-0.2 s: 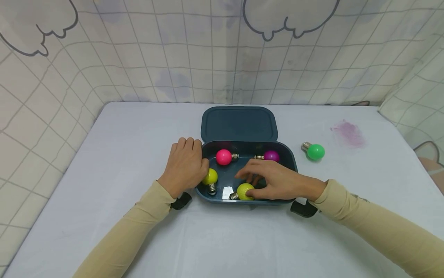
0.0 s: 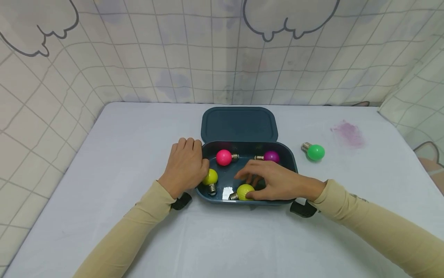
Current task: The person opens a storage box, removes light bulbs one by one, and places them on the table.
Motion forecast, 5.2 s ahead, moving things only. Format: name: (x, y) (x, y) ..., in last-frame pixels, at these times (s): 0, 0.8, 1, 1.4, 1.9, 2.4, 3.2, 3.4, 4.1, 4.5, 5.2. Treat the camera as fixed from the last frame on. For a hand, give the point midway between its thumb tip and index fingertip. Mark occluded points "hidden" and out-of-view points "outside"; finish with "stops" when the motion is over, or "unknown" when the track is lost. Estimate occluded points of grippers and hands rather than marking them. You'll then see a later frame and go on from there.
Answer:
yellow light bulb: (243, 193) (243, 193) (243, 193) (243, 193) (243, 193) (248, 193) (251, 193) (252, 192) (254, 190) (255, 188) (263, 179)
right hand: (240, 186) (239, 188) (239, 188) (237, 185) (234, 186) (239, 189) (243, 191) (244, 190) (246, 184) (247, 183) (257, 174)

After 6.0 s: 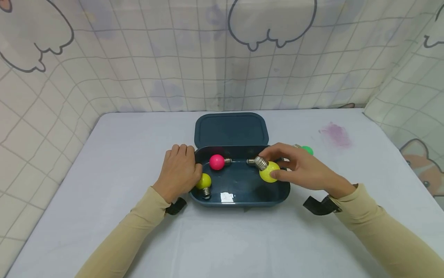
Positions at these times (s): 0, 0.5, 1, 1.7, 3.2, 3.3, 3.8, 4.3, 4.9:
yellow light bulb: (268, 171) (282, 163) (293, 159) (304, 152) (329, 143) (329, 143) (330, 145) (327, 150) (325, 154)
right hand: (263, 165) (278, 158) (289, 153) (301, 146) (325, 137) (326, 137) (326, 140) (321, 145) (318, 149)

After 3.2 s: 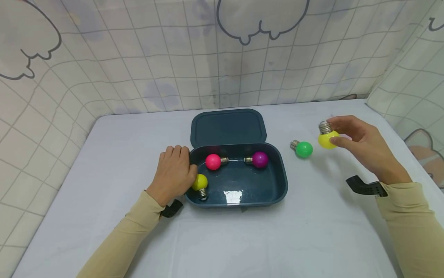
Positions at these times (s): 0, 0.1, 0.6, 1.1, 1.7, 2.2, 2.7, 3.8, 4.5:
yellow light bulb: (328, 137) (328, 138) (330, 140) (327, 145) (325, 149) (323, 151) (321, 151) (320, 149) (320, 146)
right hand: (324, 132) (325, 132) (326, 135) (321, 139) (318, 144) (314, 146) (313, 146) (317, 142) (307, 137)

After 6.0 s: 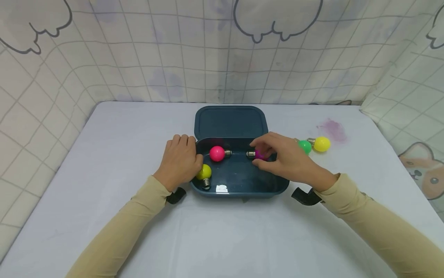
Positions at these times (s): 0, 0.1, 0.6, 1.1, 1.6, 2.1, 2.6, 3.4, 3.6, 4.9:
yellow light bulb: (205, 174) (205, 174) (205, 174) (205, 174) (205, 174) (205, 174) (204, 173) (203, 178) (203, 180) (205, 185)

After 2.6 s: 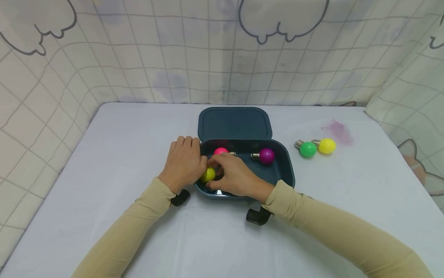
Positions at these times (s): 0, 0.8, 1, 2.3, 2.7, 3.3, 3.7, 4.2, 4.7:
yellow light bulb: (208, 175) (207, 179) (207, 181) (209, 187) (210, 186) (213, 186) (217, 185) (218, 185) (222, 179)
right hand: (207, 174) (208, 178) (208, 181) (211, 183) (213, 182) (216, 183) (219, 182) (222, 182) (225, 176)

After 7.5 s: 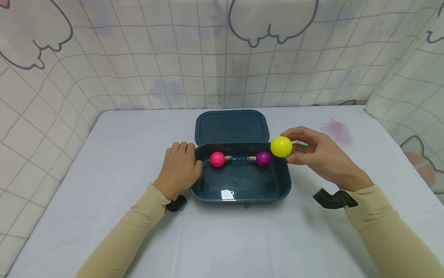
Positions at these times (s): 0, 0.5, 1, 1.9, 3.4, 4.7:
yellow light bulb: (282, 147) (293, 144) (305, 143) (320, 146) (322, 159) (321, 158)
right hand: (281, 148) (291, 146) (303, 144) (317, 147) (320, 159) (322, 158)

